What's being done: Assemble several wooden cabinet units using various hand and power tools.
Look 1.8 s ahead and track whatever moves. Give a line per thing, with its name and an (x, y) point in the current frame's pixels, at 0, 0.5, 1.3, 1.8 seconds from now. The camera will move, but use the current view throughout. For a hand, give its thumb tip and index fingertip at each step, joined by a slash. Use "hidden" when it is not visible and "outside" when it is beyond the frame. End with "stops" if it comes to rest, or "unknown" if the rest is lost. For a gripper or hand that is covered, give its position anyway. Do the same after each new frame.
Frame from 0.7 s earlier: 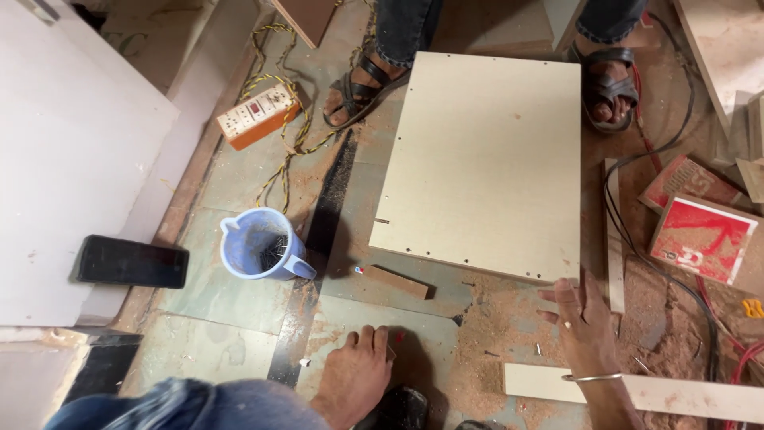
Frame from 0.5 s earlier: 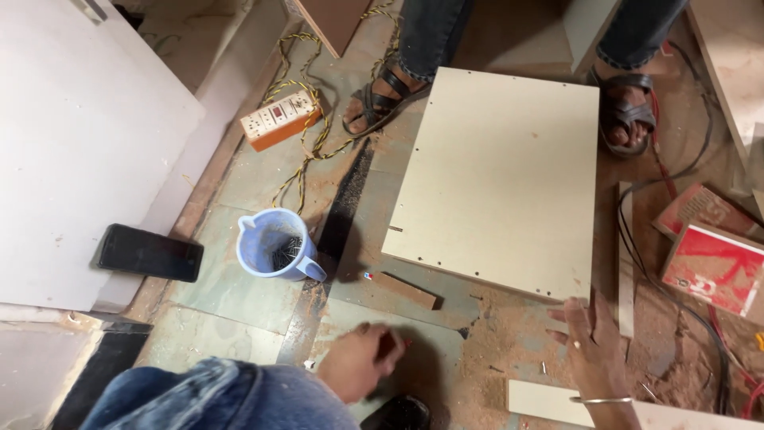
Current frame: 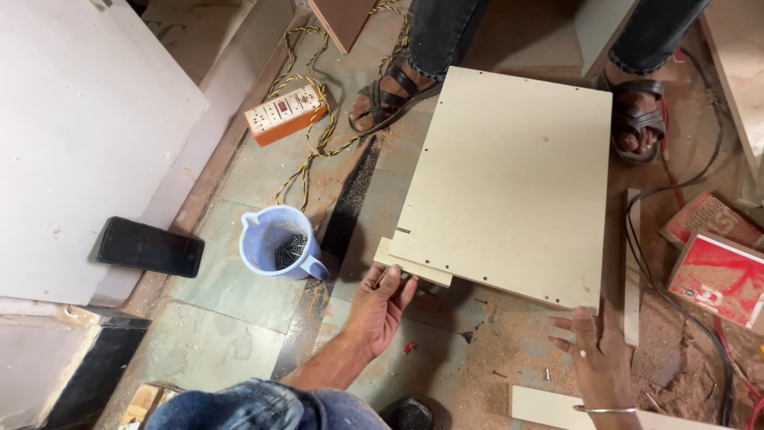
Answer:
small cream wooden block: (411, 264) (389, 297) (426, 280) (417, 265)
left hand: (395, 269)/(397, 256) (385, 286)/(390, 277) (406, 286)/(401, 274) (401, 266)/(398, 262)
right hand: (580, 306)/(582, 296) (583, 304)/(598, 295) (457, 293)/(445, 302) (487, 303)/(474, 301)

